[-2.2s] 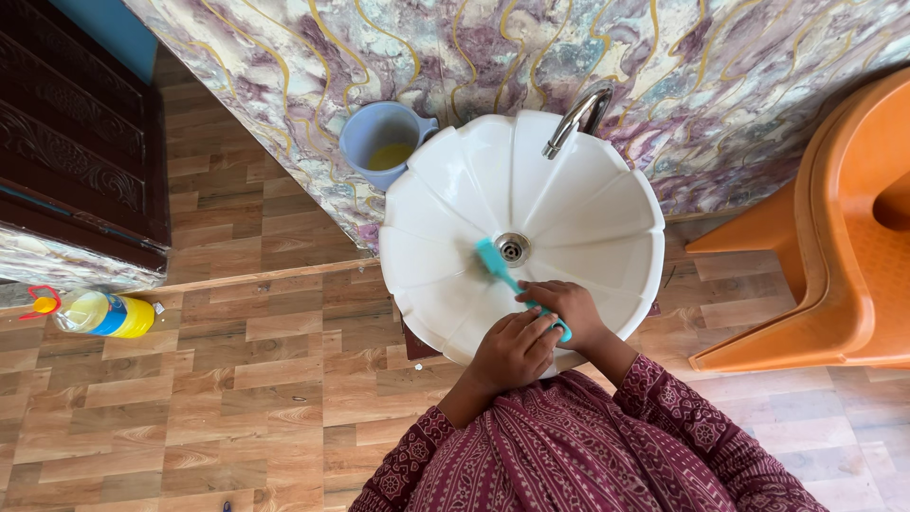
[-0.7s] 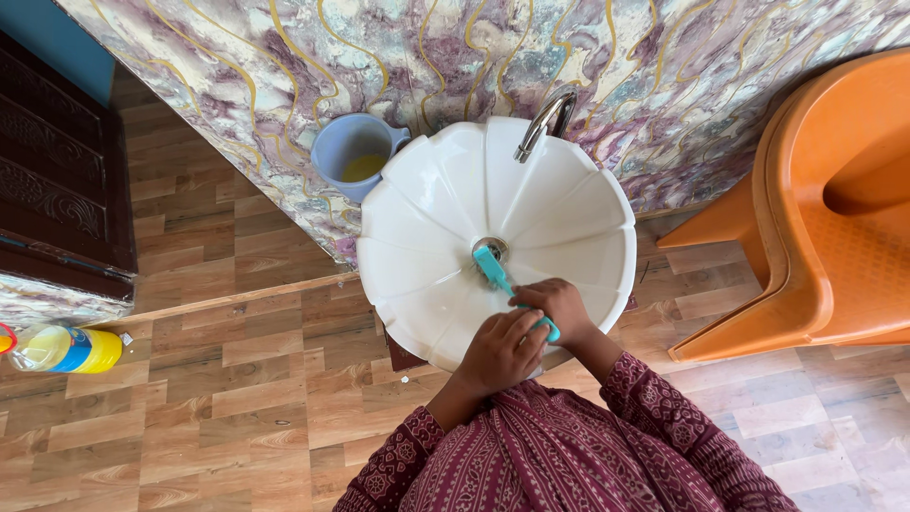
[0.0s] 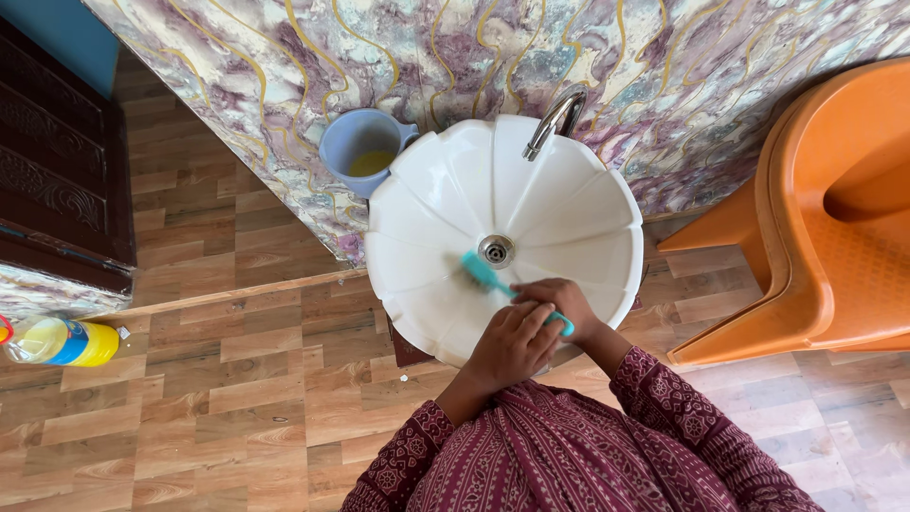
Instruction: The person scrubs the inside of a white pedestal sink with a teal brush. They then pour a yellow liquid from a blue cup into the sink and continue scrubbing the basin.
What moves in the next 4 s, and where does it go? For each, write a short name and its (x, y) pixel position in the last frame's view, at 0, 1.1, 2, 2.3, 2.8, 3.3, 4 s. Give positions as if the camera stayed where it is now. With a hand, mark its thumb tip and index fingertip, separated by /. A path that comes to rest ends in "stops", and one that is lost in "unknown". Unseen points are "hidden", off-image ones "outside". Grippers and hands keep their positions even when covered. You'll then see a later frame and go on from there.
teal scrub brush: (513, 294) (511, 287) (511, 266) (527, 296) (522, 283) (515, 292) (537, 289)
blue plastic cup with handle: (363, 151) (363, 151) (363, 151) (363, 151) (363, 151) (359, 148) (374, 188)
left hand: (557, 341)/(557, 319) (548, 333)/(547, 308) (547, 305)/(528, 294) (569, 348)/(550, 330) (400, 197)/(382, 191) (347, 170)/(343, 174) (325, 219)/(316, 191)
right hand: (521, 319)/(516, 301) (520, 314)/(515, 295) (516, 294)/(512, 274) (530, 330)/(532, 312) (524, 312)/(522, 292) (526, 324)/(519, 303) (542, 315)/(539, 298)

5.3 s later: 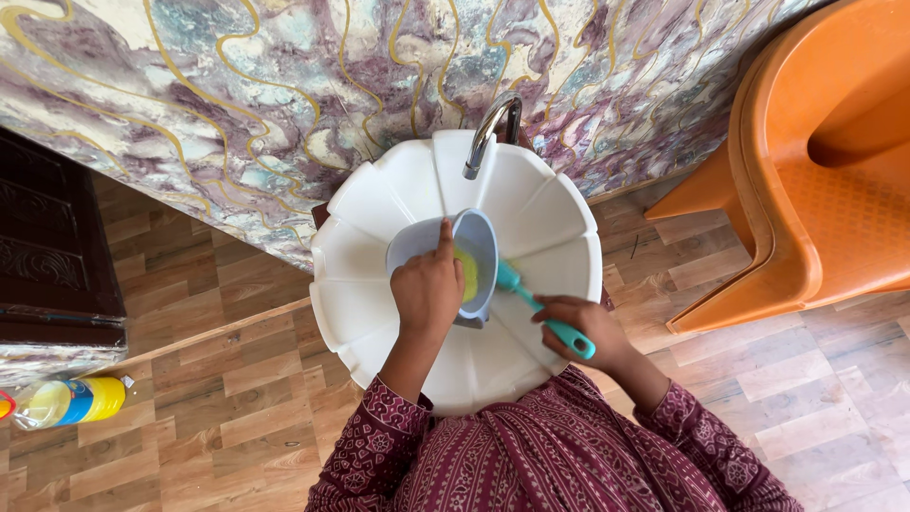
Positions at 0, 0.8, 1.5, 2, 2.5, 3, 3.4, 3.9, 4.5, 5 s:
teal scrub brush: (540, 307) (537, 321) (536, 282) (496, 253) (488, 280) (487, 319) (523, 329) (551, 314) (497, 330) (463, 337)
blue plastic cup with handle: (448, 263) (406, 313) (450, 242) (399, 209) (315, 219) (351, 243) (404, 298) (438, 329) (342, 275) (258, 216)
left hand: (454, 261)/(443, 222) (412, 305)/(402, 263) (461, 225)/(452, 191) (366, 200)/(347, 175) (282, 245)/(256, 222) (319, 258)/(293, 232) (398, 292)/(386, 248) (460, 330)/(463, 285) (295, 296)/(271, 263) (226, 236)/(216, 215)
right hand: (548, 336)/(541, 323) (552, 334)/(542, 326) (541, 317)/(537, 302) (495, 293)/(492, 270) (491, 312)/(486, 295) (499, 341)/(488, 327) (535, 346)/(523, 336) (557, 336)/(548, 320) (514, 353)/(503, 340) (486, 357)/(469, 342)

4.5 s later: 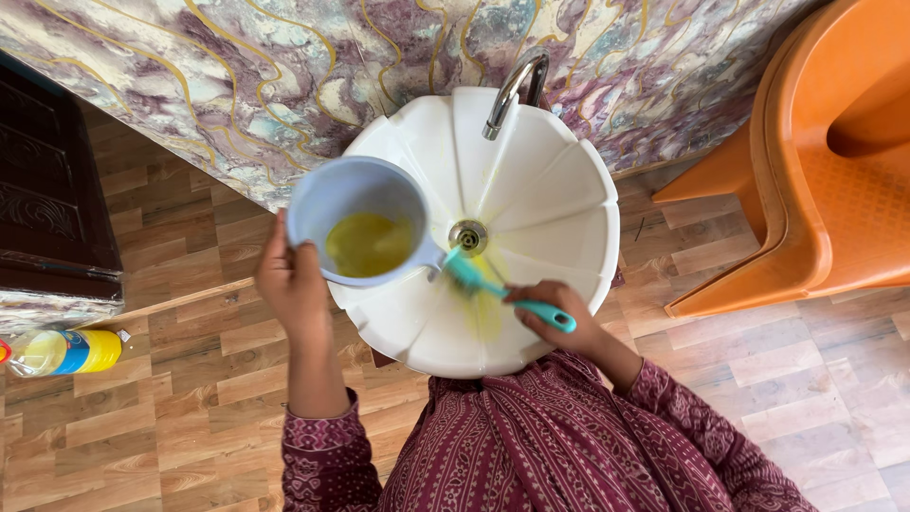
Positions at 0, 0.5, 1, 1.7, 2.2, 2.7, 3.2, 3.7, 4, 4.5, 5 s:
teal scrub brush: (508, 294) (474, 299) (461, 285) (454, 281) (466, 289) (487, 287) (502, 315) (498, 297) (488, 267) (505, 288) (496, 253)
blue plastic cup with handle: (360, 222) (271, 158) (292, 125) (311, 140) (308, 138) (305, 136) (318, 132) stops
left hand: (306, 244)/(282, 207) (234, 179)/(223, 156) (271, 154)/(255, 147) (307, 162)/(292, 163) (308, 164)/(295, 162) (302, 156)/(277, 177) (534, 352)/(528, 316) (542, 356)/(525, 327) (528, 327)/(513, 302) (532, 320)/(534, 301) (528, 290)/(520, 265)
right hand: (524, 318)/(513, 305) (496, 320)/(480, 304) (482, 314)/(470, 297) (466, 311)/(457, 291) (482, 317)/(472, 298) (500, 315)/(492, 301) (520, 329)/(509, 309) (511, 326)/(499, 297) (504, 307)/(491, 271) (566, 200)/(562, 180) (532, 292)/(504, 255)

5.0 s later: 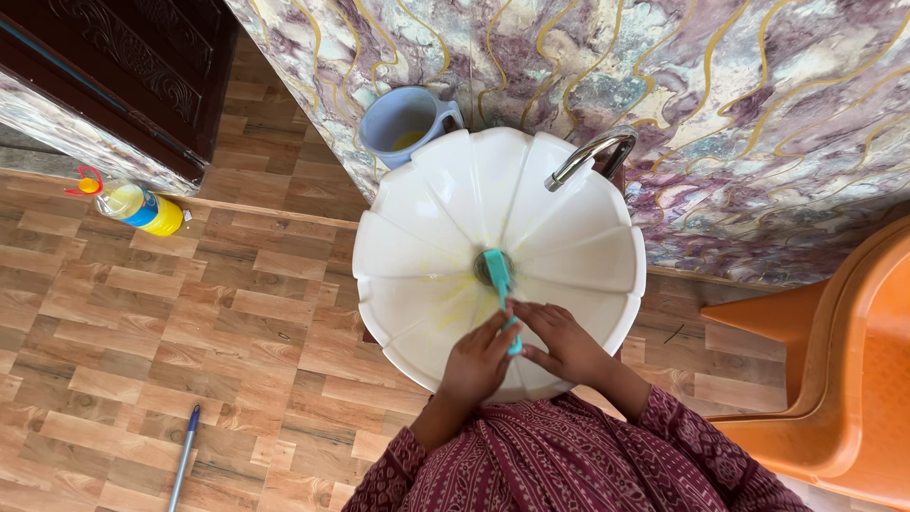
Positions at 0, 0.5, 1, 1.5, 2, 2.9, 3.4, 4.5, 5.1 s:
teal scrub brush: (503, 300) (508, 299) (511, 314) (518, 305) (530, 288) (499, 311) (508, 300) (454, 317) (483, 285)
left hand: (517, 348)/(518, 322) (527, 352)/(534, 323) (516, 363)/(522, 336) (522, 357)/(532, 332) (538, 343)/(546, 316) (512, 372)/(524, 346) (505, 352)/(521, 328) (474, 374)/(483, 353) (481, 363)/(480, 338)
right hand: (520, 352)/(511, 306) (534, 323)/(518, 303) (616, 206)/(632, 187) (594, 222)/(612, 191) (600, 224)/(613, 194) (615, 200)/(616, 199) (632, 204)/(634, 200) (478, 347)/(462, 319) (480, 322)/(476, 289)

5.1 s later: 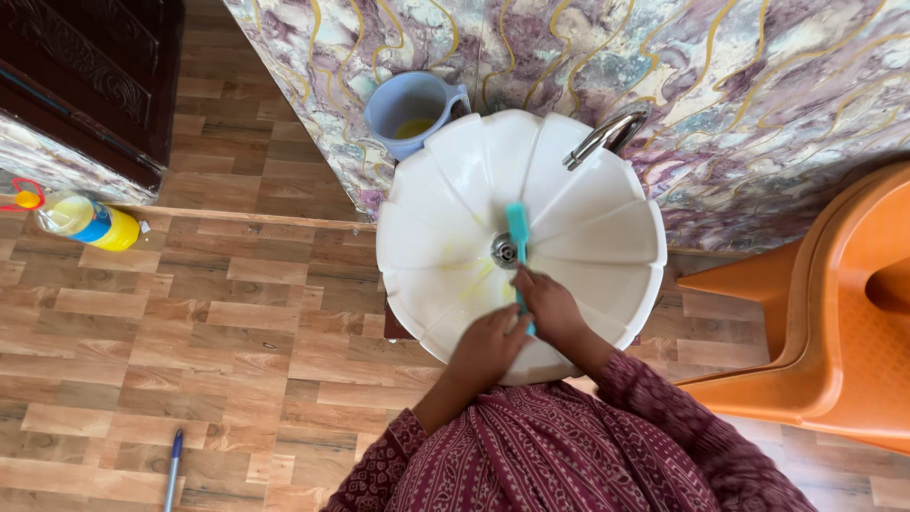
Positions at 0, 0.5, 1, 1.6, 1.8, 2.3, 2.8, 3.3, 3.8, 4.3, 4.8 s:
teal scrub brush: (522, 269) (514, 286) (495, 301) (522, 327) (525, 303) (531, 312) (540, 320) (551, 319) (537, 305) (516, 283) (514, 270)
left hand: (532, 344)/(529, 319) (529, 356)/(524, 330) (522, 361)/(519, 340) (535, 388)/(548, 370) (540, 379)/(556, 357) (545, 395)/(561, 372) (555, 391)/(577, 374) (555, 385)/(580, 370) (551, 376)/(571, 362) (550, 363)/(563, 336) (539, 352)/(551, 335)
right hand: (520, 305)/(512, 273) (519, 312)/(507, 288) (500, 333)/(489, 299) (526, 364)/(517, 329) (530, 338)/(520, 304) (536, 339)/(524, 314) (550, 350)/(537, 328) (559, 358)/(546, 326) (546, 347)/(534, 311) (525, 311)/(512, 279) (523, 299)/(512, 271)

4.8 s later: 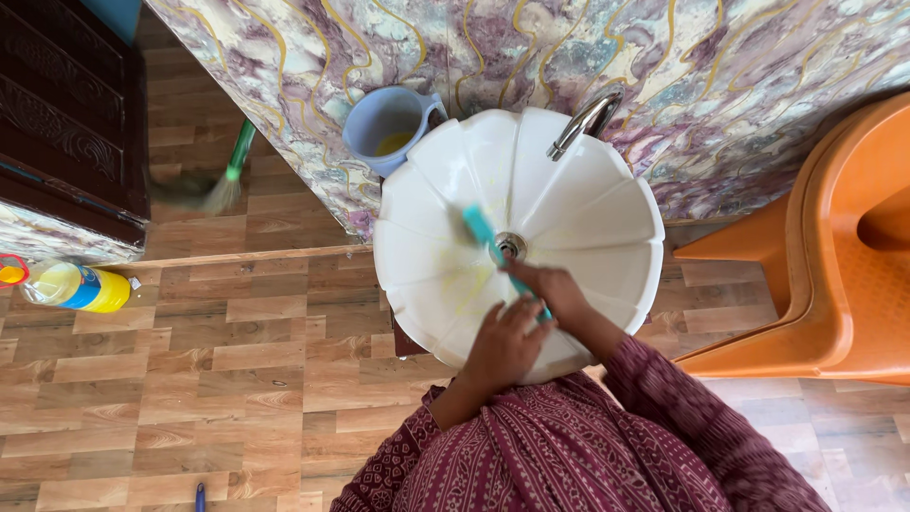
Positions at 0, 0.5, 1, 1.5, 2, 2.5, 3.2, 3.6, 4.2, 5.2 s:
teal scrub brush: (505, 265) (520, 225) (556, 225) (526, 249) (536, 252) (564, 230) (555, 280) (569, 292) (540, 280) (538, 294)
left hand: (543, 340)/(552, 322) (532, 317)/(536, 296) (546, 330)/(554, 301) (566, 321)/(575, 288) (577, 320)/(588, 283) (582, 322)/(590, 299) (580, 353)/(589, 342) (573, 364)/(587, 353) (567, 348)/(580, 312) (591, 349)/(579, 315)
right hand: (519, 292)/(503, 266) (528, 271)/(519, 239) (554, 270)/(545, 234) (540, 283)/(525, 252) (560, 279)/(538, 256) (574, 277)/(557, 241) (565, 307)/(554, 282) (565, 317)/(559, 295) (548, 305)/(530, 282) (552, 321)/(528, 294)

